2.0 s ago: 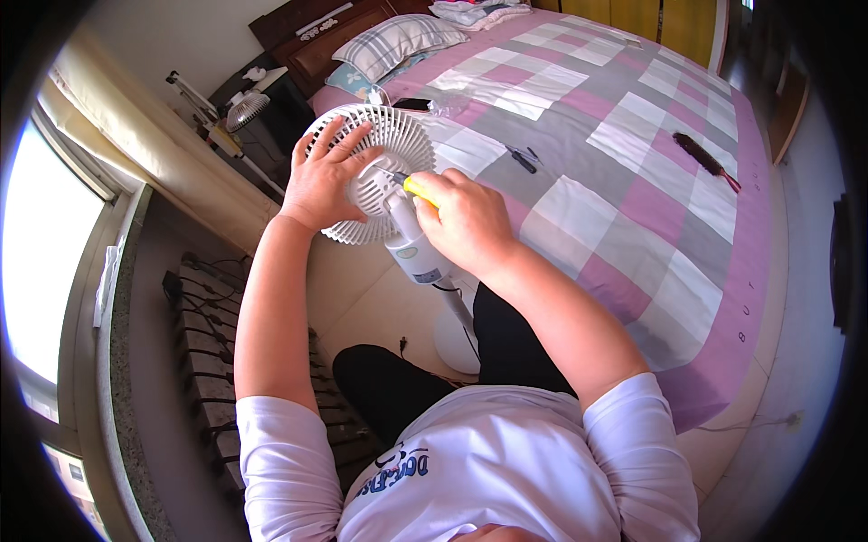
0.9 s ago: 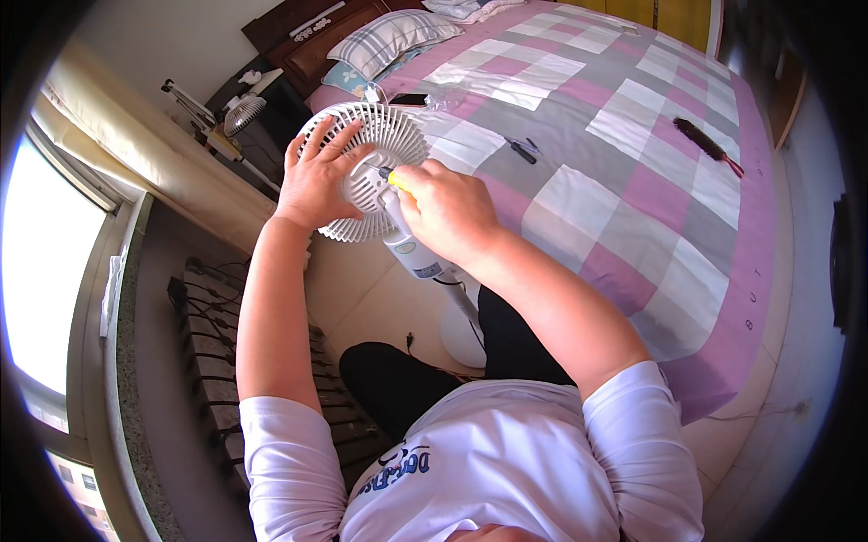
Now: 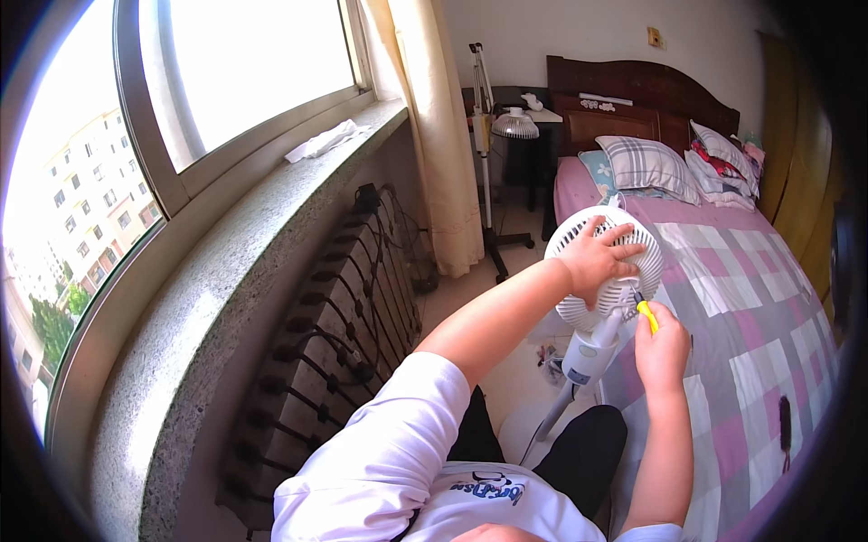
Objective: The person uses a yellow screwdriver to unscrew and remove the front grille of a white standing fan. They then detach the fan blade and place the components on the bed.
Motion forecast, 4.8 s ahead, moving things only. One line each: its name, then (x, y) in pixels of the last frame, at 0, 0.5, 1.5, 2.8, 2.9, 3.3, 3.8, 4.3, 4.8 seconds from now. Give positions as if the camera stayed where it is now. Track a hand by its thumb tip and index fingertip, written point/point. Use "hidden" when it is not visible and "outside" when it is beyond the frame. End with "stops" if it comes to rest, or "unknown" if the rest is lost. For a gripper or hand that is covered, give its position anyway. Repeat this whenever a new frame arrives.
white standing fan: (606, 291) (602, 300) hidden (593, 284) (590, 279) (583, 270) (565, 273) (558, 275) (575, 291)
yellow screwdriver: (644, 310) (642, 314) (650, 326) (624, 360) (618, 358) (613, 348) (607, 349) (605, 351) (614, 351)
right hand: (643, 316)/(648, 302) (640, 324)/(647, 309) (652, 339)/(660, 325) (623, 372)/(627, 363) (617, 371)/(621, 362) (612, 362)/(617, 350) stops

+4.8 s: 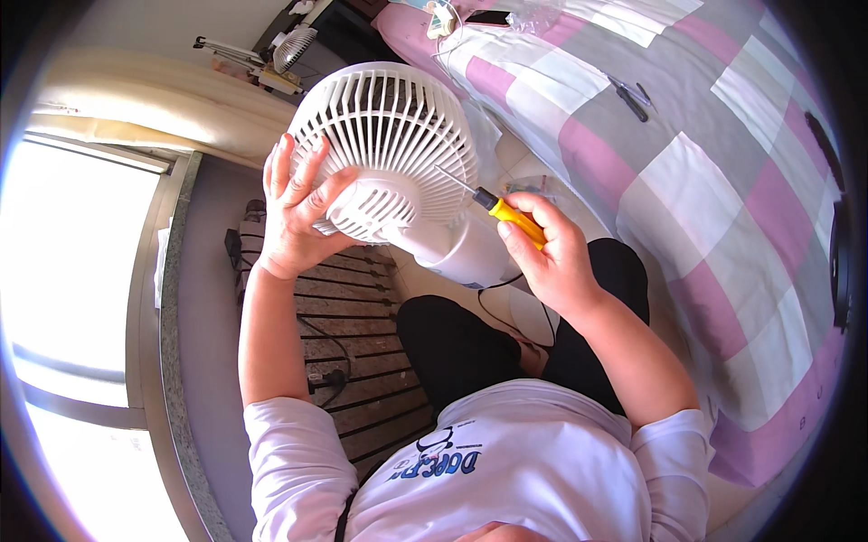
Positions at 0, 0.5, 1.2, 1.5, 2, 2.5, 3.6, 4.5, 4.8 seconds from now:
white standing fan: (388, 183) (398, 174) (409, 176) (420, 177) (432, 181) (451, 192) (450, 185) stops
yellow screwdriver: (500, 209) (456, 220) (437, 203) (435, 200) (444, 207) (463, 195) (484, 173) (462, 173) (470, 168)
left hand: (367, 228)/(354, 172) (371, 224)/(375, 147) (387, 218)/(398, 135) (393, 212)/(410, 128) (406, 202)/(420, 112) (427, 202)/(438, 106) (429, 204)/(433, 107) unknown
right hand: (500, 231)/(503, 210) (480, 248)/(468, 209) (462, 231)/(448, 197) (463, 230)/(461, 202) (472, 233)/(466, 223) (490, 203)/(452, 174) (511, 208)/(519, 200) (484, 204)/(483, 182) (475, 194)/(488, 166)

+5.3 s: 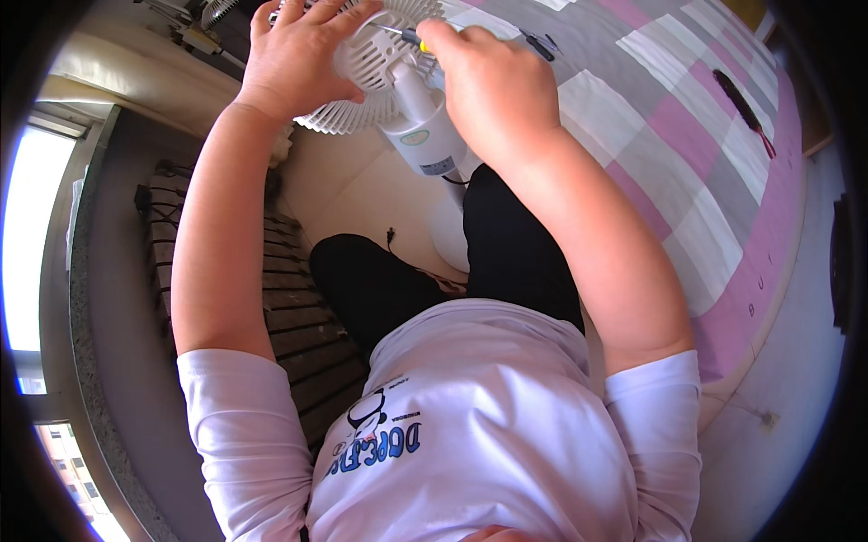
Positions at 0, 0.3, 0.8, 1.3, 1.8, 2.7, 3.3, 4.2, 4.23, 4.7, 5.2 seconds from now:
yellow screwdriver: (426, 45) (427, 51) (430, 57) (438, 54) (439, 59) (436, 56) (440, 54) (430, 49) (430, 49) (440, 53) (452, 61)
right hand: (444, 67)/(439, 46) (436, 70)/(428, 48) (436, 74)/(449, 69) (441, 67)/(453, 61) (437, 70)/(450, 60) (442, 66)/(449, 58) (440, 70)/(459, 59) (438, 70)/(445, 59) (436, 71)/(447, 60) (440, 66)/(461, 58) (450, 70)/(466, 61)

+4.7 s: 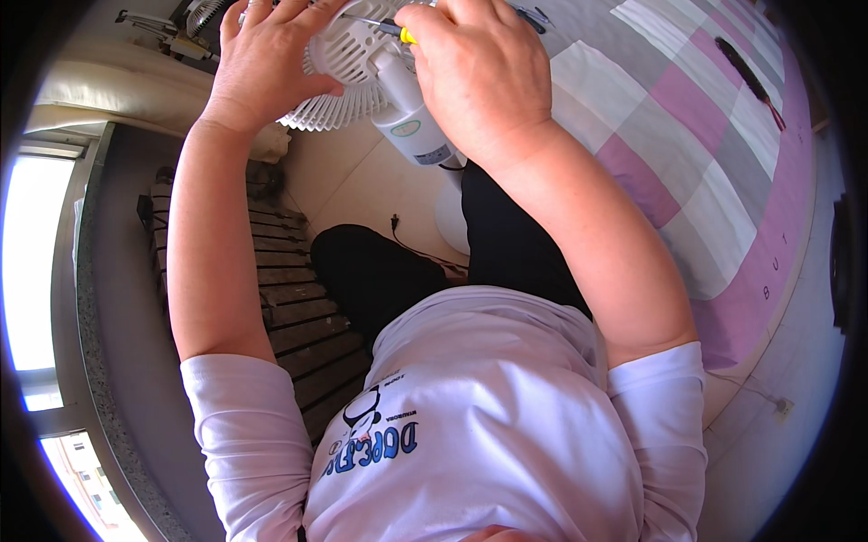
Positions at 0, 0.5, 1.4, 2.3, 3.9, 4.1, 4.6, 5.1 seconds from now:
white standing fan: (364, 65) (364, 67) (364, 72) (363, 62) (352, 60) (349, 60) (335, 52) (335, 52)
yellow screwdriver: (407, 35) (419, 42) (413, 38) (455, 56) (620, 94) (632, 102) (634, 114) (646, 95)
right hand: (409, 50)/(430, 38) (419, 52)/(434, 41) (412, 55)/(429, 41) (397, 60)/(422, 84) (602, 91)/(607, 93) (624, 106)/(632, 103) (630, 121)/(637, 114) (627, 90)/(628, 90)

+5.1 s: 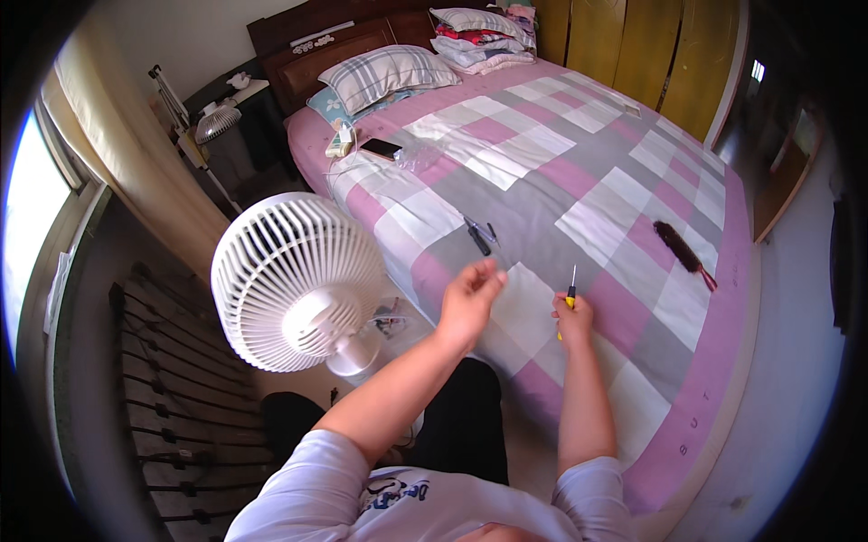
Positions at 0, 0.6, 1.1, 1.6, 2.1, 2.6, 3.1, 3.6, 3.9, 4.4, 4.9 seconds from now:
yellow screwdriver: (570, 299) (561, 319) (563, 319) (559, 321) (589, 306) (586, 338) (585, 344) (585, 342) (586, 344) (589, 345) (585, 334)
clear plastic bag: (416, 159) (397, 161) (412, 151) (408, 150) (525, 217) (546, 327) (533, 327) (539, 330) (531, 333) (536, 333) (551, 335)
left hand: (499, 280)/(489, 266) (394, 172)/(386, 176) (412, 171)/(402, 168) (409, 161)/(396, 165) (499, 237)/(494, 233) (527, 329)/(516, 318) (517, 282)/(507, 286) (534, 313)/(535, 314) (518, 290)/(517, 293) (525, 330)/(525, 296) (524, 381)/(539, 336)
right hand: (551, 298)/(553, 296) (544, 314)/(545, 313) (545, 314)/(547, 313) (540, 315)/(541, 316) (582, 303)/(584, 300) (580, 327)/(581, 324) (574, 333)/(577, 330) (573, 333)/(576, 330) (574, 334)/(577, 330) (581, 334)/(583, 332) (572, 336)/(576, 331)

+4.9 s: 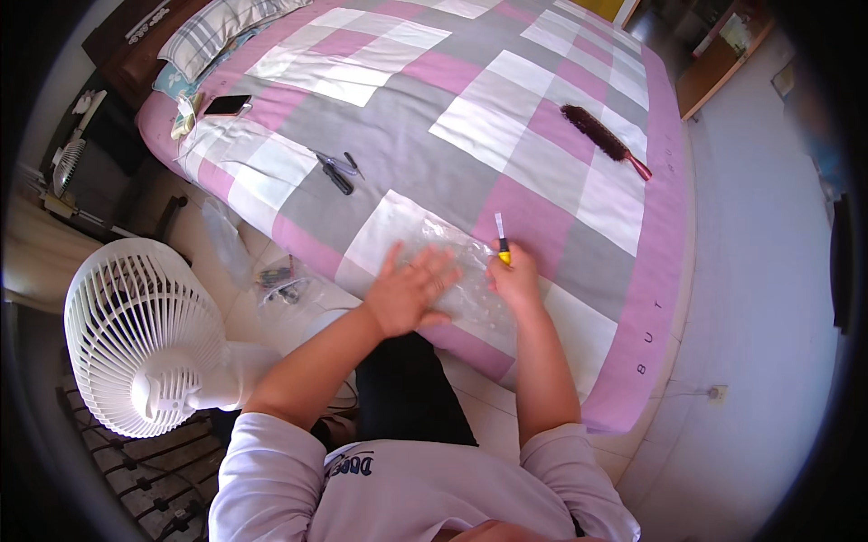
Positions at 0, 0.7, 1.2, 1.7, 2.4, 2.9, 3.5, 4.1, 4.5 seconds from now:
yellow screwdriver: (505, 253) (477, 223) (510, 238) (345, 378) (211, 322) (220, 325) (222, 339) (229, 336) (228, 327)
clear plastic bag: (458, 271) (441, 229) stops
left hand: (443, 322)/(448, 268) (401, 402)/(410, 375) (318, 432)/(316, 419) (121, 407)/(88, 361) (124, 391)/(103, 337) (130, 385)/(107, 333) (149, 384)/(114, 335) (152, 381)/(116, 333) (151, 375)/(117, 324)
right hand: (489, 259)/(493, 250) (466, 231)/(478, 218) (492, 246)/(494, 232) (337, 393)/(333, 364) (193, 349)/(196, 329) (197, 348)/(207, 322) (207, 368)/(187, 297) (213, 361)/(194, 290) (212, 356)/(197, 277)

